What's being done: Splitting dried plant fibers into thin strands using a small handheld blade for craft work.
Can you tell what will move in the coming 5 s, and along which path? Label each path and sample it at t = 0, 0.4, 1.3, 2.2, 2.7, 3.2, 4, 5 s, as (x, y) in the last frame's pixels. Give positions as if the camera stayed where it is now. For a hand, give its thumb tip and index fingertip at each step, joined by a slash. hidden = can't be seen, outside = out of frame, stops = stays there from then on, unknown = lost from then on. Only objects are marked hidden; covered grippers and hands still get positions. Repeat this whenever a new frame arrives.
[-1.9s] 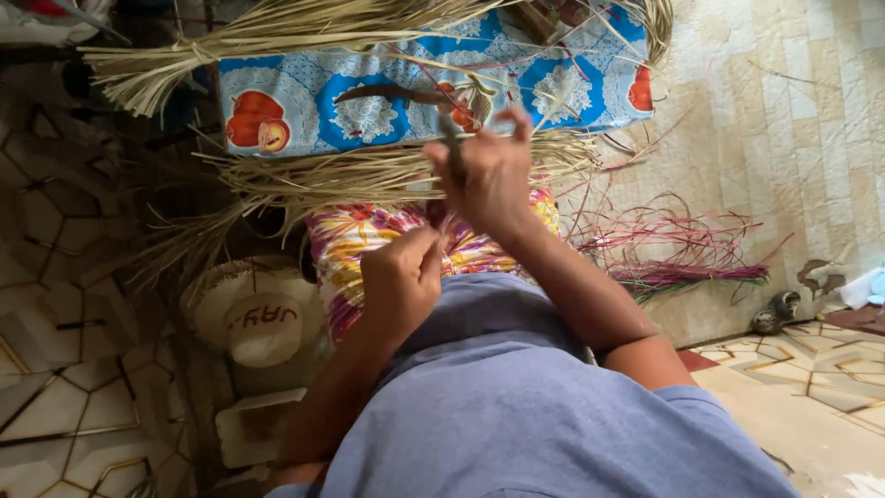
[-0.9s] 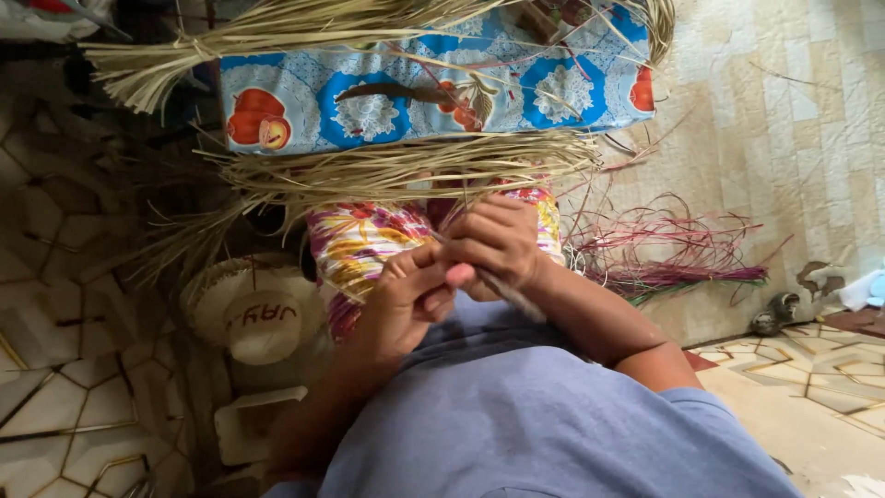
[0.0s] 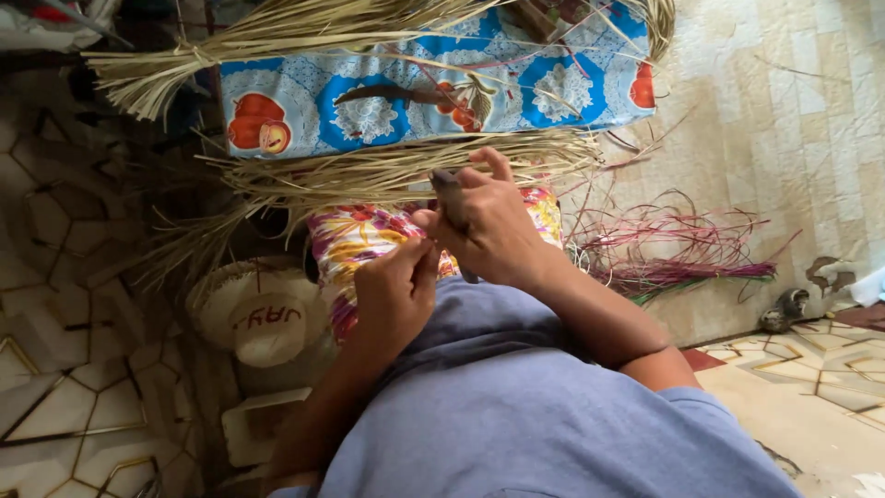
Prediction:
dark flat scraping blade: (456, 221) (494, 134) (522, 74) stops
thin dried plant strip: (434, 238) (443, 208) (379, 106) (267, 166) (405, 245) (381, 226) (388, 195) (447, 223)
left hand: (435, 254)/(430, 265) (408, 263)/(401, 290) (374, 217)/(389, 206) (273, 230)/(294, 244) (352, 210)/(369, 218) (288, 185)/(301, 186) (340, 155)/(344, 158) (413, 187)/(414, 182)
right hand: (415, 219)/(453, 231) (460, 103)/(486, 133) (377, 243)/(390, 244) (412, 236)/(412, 248) (442, 260)/(457, 271) (598, 190)/(605, 182) (468, 238)/(471, 252) (479, 208)/(473, 211)

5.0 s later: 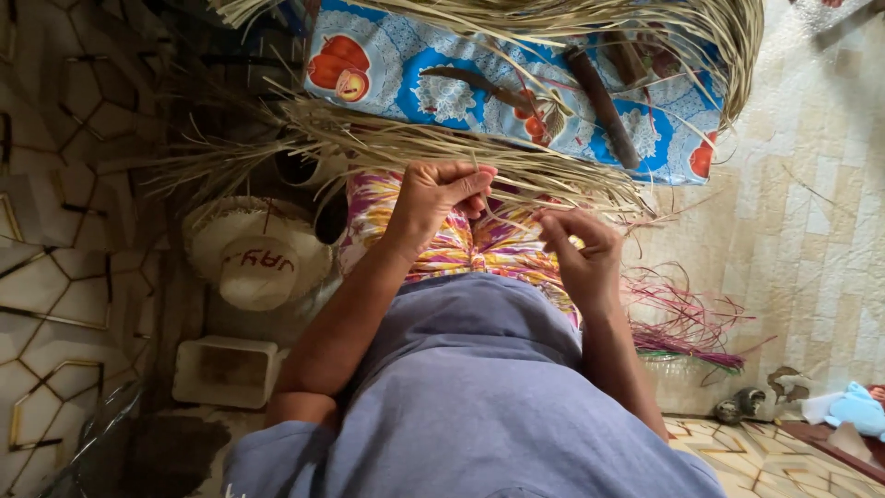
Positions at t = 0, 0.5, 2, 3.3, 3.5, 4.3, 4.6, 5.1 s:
dark flat scraping blade: (603, 108) (603, 108) (603, 108) (603, 108) (603, 108) (603, 108) (608, 103) (695, 62)
thin dried plant strip: (509, 221) (503, 215) (501, 198) (481, 171) (462, 169) hidden hidden hidden
left hand: (490, 176)/(490, 173) (480, 165)/(483, 159) (492, 182)/(492, 187) (330, 116)/(334, 122) (284, 116)/(288, 121) (298, 89)/(275, 63) (350, 95)/(348, 81) (365, 94)/(365, 85)
right hand: (545, 216)/(537, 218) (530, 224)/(524, 232) (527, 206)/(533, 207) (645, 218)/(644, 234) (640, 212)/(642, 228) (613, 113)/(621, 104) (604, 119)/(614, 99) (665, 36)/(662, 28)

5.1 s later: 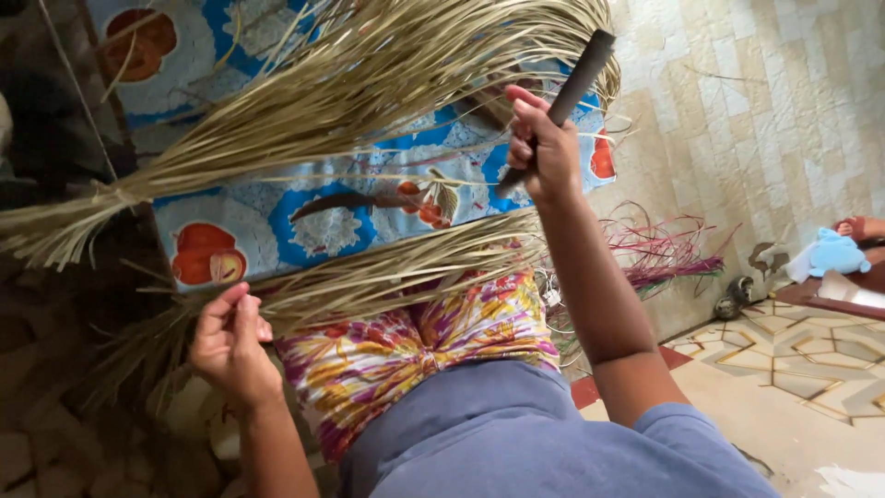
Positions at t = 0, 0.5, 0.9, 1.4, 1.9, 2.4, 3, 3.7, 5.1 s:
dark flat scraping blade: (557, 115) (516, 101) (551, 108) (625, 203) (475, 397) (628, 490) (455, 387) (457, 316) (494, 225)
thin dried plant strip: hidden hidden (427, 124) (442, 189) (421, 264) (439, 414) (426, 451) (442, 387) (472, 387)
left hand: (246, 300)/(242, 289) (257, 300)/(254, 290) (264, 303)/(264, 293) (354, 307)/(361, 296) (414, 333)/(426, 314) outside (400, 452)/(404, 448) (419, 404)/(419, 386) (440, 492)/outside
right hand: (516, 106)/(510, 92) (483, 78)/(490, 88) (520, 92)/(510, 99) (613, 171)/(586, 161) (440, 399)/(439, 401) outside (438, 441)/(482, 446) (465, 362)/(484, 375) (496, 258)/(509, 274)

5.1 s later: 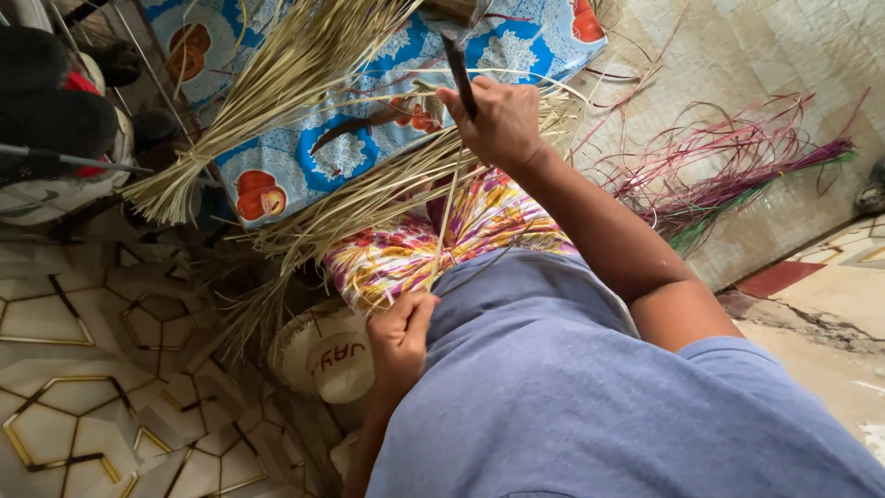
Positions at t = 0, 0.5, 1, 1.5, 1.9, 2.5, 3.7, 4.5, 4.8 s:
dark flat scraping blade: (466, 91) (518, 30) (446, 276) (534, 84) (593, 39) (426, 198) (438, 287) (549, 90) (413, 236)
thin dried plant strip: (448, 214) (460, 188) (442, 153) (455, 226) (451, 235) (430, 244) (417, 228) (323, 234) (355, 156)
left hand: (429, 300)/(440, 309) (413, 330)/(423, 342) (398, 284)/(404, 298) (439, 296)/(452, 305) (403, 316)/(414, 322) (427, 262)/(436, 271) (411, 283)/(426, 284) (333, 308)/(348, 310) (392, 270)/(406, 273)
right hand: (445, 94)/(474, 119) (504, 7)/(523, 40) (410, 285)/(388, 271) (509, 104)/(513, 117) (579, 6)/(559, 48) (393, 188)/(397, 167) (403, 302)/(401, 275) (519, 71)/(501, 109) (383, 252)/(374, 247)

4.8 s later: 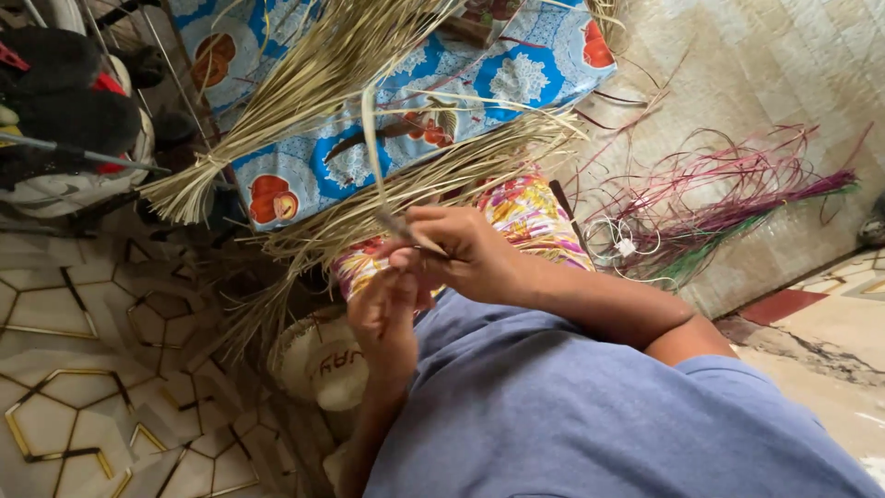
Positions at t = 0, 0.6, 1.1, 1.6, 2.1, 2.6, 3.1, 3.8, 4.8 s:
dark flat scraping blade: (429, 245) (491, 277) (722, 160) (462, 234) (540, 86) (476, 280) (513, 186) (465, 219) (518, 86)
thin dried plant strip: (376, 166) (425, 306) (435, 274) (444, 247) (464, 234) (427, 209) (459, 245) (435, 259) (461, 261)
left hand: (405, 277)/(418, 281) (403, 322)/(410, 323) (401, 274)/(409, 270) (457, 261)/(453, 271) (421, 331)/(426, 342) (379, 293)/(388, 294) (442, 298)/(455, 309) (433, 272)/(436, 277) (442, 328)/(434, 352)
right hand: (399, 259)/(390, 254) (514, 253)/(482, 266) (658, 142)/(661, 138) (426, 232)/(459, 239) (515, 61)/(535, 95) (458, 248)/(427, 253) (454, 188)/(481, 204) (435, 213)/(467, 222) (495, 59)/(515, 102)

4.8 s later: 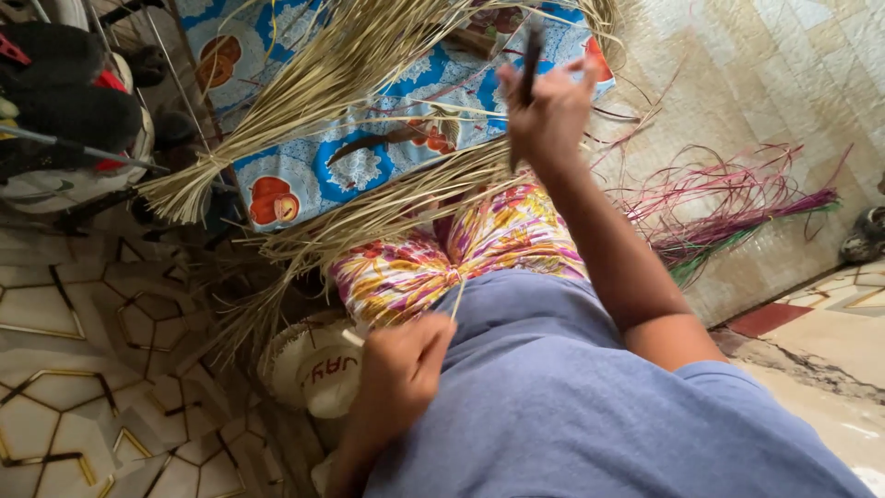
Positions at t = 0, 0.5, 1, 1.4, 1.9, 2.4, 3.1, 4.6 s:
dark flat scraping blade: (526, 94) (480, 182) (452, 222) (499, 152) (538, 156) (512, 283) (573, 156) (541, 105)
thin dried plant strip: (467, 263) (409, 264) (445, 247) (460, 265) (431, 225) (443, 231) (481, 255) (441, 243)
left hand: (450, 327)/(441, 351) (403, 269)/(390, 240) (453, 262)/(452, 275) (443, 323)/(435, 347) (386, 322)/(395, 333) (400, 276)/(423, 285) (451, 323)/(461, 339) (331, 333)/(341, 325)
right hand: (504, 67)/(521, 109) (444, 167)/(484, 189) (422, 219)/(457, 237) (474, 132)/(510, 167) (504, 150)/(486, 143) (467, 299)/(428, 266) (539, 133)/(542, 145) (516, 81)/(533, 122)

